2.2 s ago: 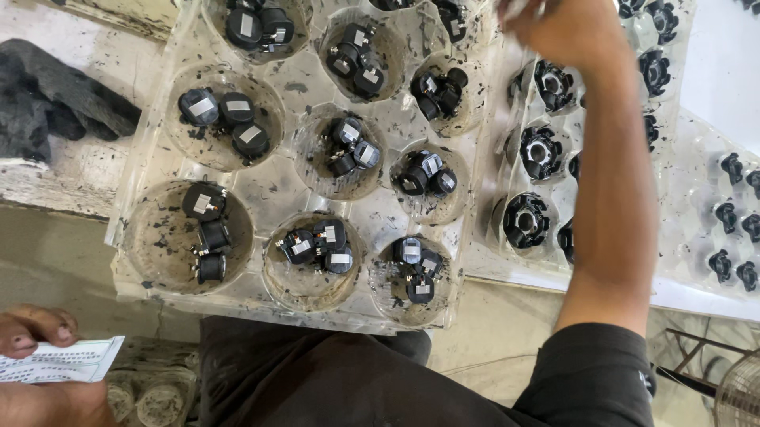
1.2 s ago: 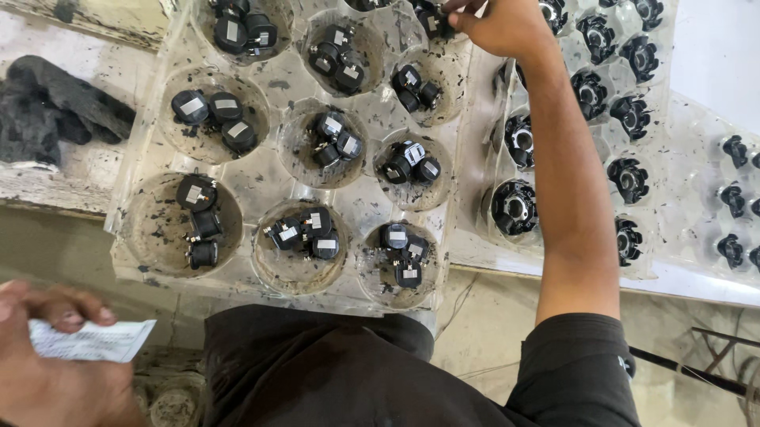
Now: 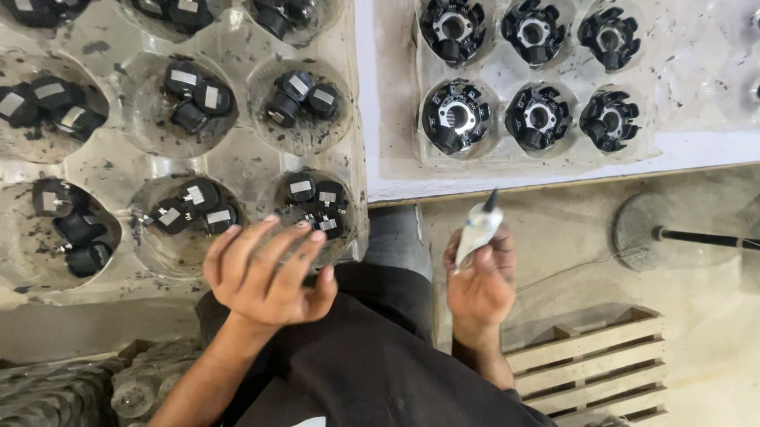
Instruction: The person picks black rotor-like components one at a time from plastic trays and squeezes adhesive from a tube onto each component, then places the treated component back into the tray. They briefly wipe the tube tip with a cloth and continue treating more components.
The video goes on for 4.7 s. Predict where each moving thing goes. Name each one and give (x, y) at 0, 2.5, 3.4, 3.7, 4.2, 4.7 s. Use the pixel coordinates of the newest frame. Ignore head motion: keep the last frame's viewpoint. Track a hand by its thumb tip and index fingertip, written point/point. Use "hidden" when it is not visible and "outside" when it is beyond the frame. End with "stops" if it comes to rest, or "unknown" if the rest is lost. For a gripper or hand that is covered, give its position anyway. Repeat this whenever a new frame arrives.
white and blue adhesive tube: (479, 231) (558, 192) (470, 190) (460, 194) stops
right hand: (485, 252)/(487, 230) (564, 206)/(573, 206) (479, 189)/(502, 202) (468, 192)/(492, 207) (458, 191)/(480, 210) (457, 188)/(477, 207)

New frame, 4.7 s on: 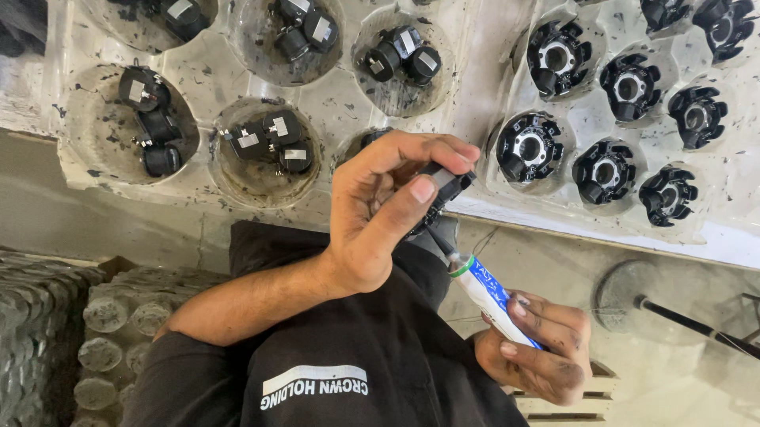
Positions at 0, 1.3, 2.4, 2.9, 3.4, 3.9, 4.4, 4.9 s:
white and blue adhesive tube: (490, 299) (494, 294) (608, 326) (627, 310) (610, 311) (679, 255) (516, 243) (540, 295)
black rotor-like component: (427, 199) (410, 197) hidden hidden hidden hidden hidden hidden
black rotor-like component: (726, 26) (726, 26) hidden hidden hidden (617, 235) (458, 162) (459, 186)
left hand: (422, 186)/(444, 173) (367, 164)/(411, 147) unknown
right hand: (494, 294)/(516, 337) (497, 294)/(526, 337) (623, 337)/(622, 357) (636, 330)/(642, 339) (618, 332)/(621, 344) (673, 288)/(677, 300) (528, 271)/(561, 280) (554, 296)/(581, 340)

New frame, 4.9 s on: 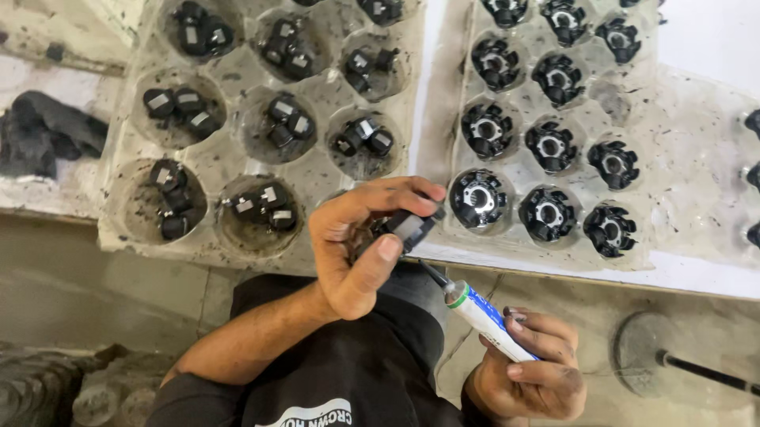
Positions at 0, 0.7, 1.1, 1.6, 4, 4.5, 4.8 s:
white and blue adhesive tube: (484, 320) (460, 324) (460, 325) (468, 319) (502, 317) (495, 324) (503, 328)
black rotor-like component: (398, 231) (399, 245) (400, 239) (386, 236) (611, 115) stops
left hand: (391, 241)/(415, 214) (381, 245)/(403, 225) (376, 237)/(398, 218) (331, 215)/(368, 190) unknown
right hand: (495, 320)/(525, 358) (477, 326)/(484, 364) (475, 332)/(484, 365) (472, 321)/(499, 358) (506, 328)/(520, 351) (501, 335)/(513, 359) (508, 342)/(519, 363)

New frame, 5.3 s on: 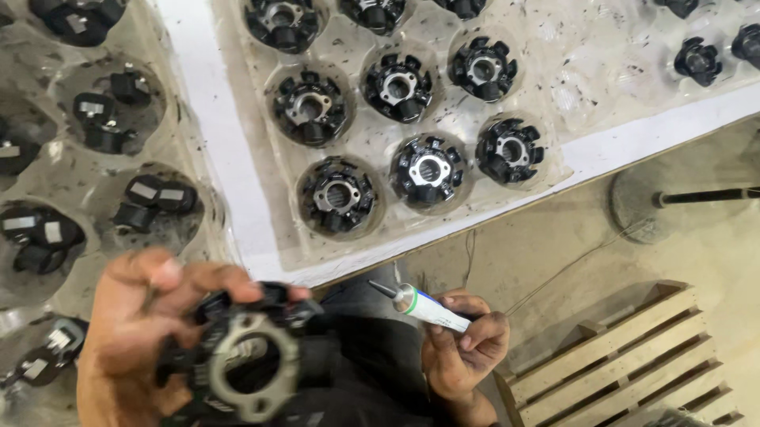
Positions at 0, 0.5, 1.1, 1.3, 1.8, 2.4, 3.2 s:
white and blue adhesive tube: (430, 311) (375, 352) (375, 362) (363, 366) (359, 372) (365, 374) (369, 374)
black rotor-like component: (252, 362) (158, 340) (202, 353) (195, 362) (204, 355) (201, 352) (228, 328)
left hand: (200, 349)/(186, 263) (53, 372)/(117, 291) (170, 376)/(223, 315) (167, 384)/(211, 326) (166, 365)/(228, 319) (151, 363)/(212, 313) (170, 323)/(211, 279)
right hand: (435, 323)/(466, 336) (387, 363)/(428, 378) (392, 353)/(420, 394) (380, 357)/(404, 400) (381, 364)/(397, 407) (379, 367)/(401, 407) (370, 378)/(407, 406)

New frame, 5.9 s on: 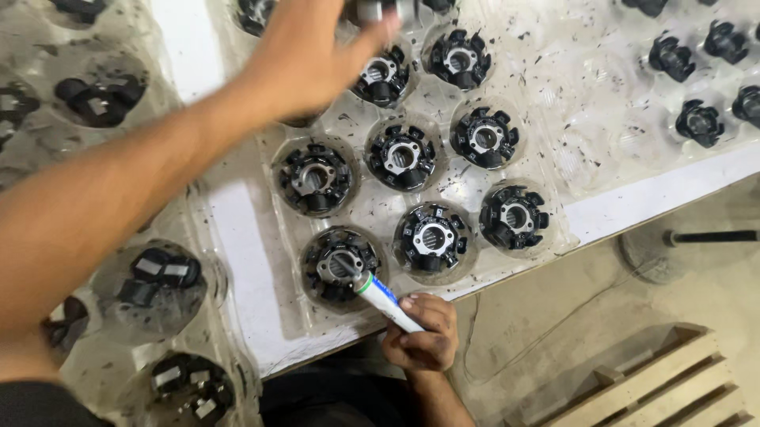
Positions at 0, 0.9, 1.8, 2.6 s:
white and blue adhesive tube: (387, 302) (389, 391) outside outside
black rotor-like component: (380, 12) outside outside outside
left hand: (390, 64)/(371, 32) outside/(25, 381) outside outside/(165, 426)
right hand: (395, 311)/(413, 332) (400, 412)/(438, 417) outside outside

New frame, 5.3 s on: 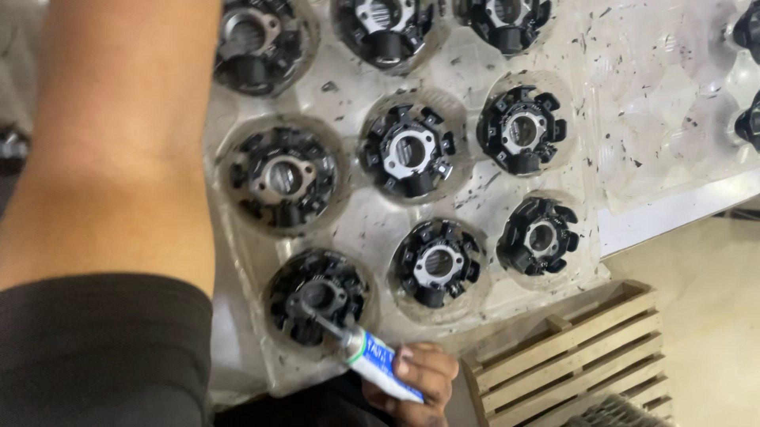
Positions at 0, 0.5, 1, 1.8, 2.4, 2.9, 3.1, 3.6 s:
white and blue adhesive tube: (378, 365) (368, 366) (371, 323) outside outside outside outside outside
black rotor-like component: hidden hidden (345, 275) outside outside outside outside outside
right hand: (372, 366)/(390, 389) (371, 365)/(386, 374) (388, 338)/(401, 364) outside outside outside outside outside

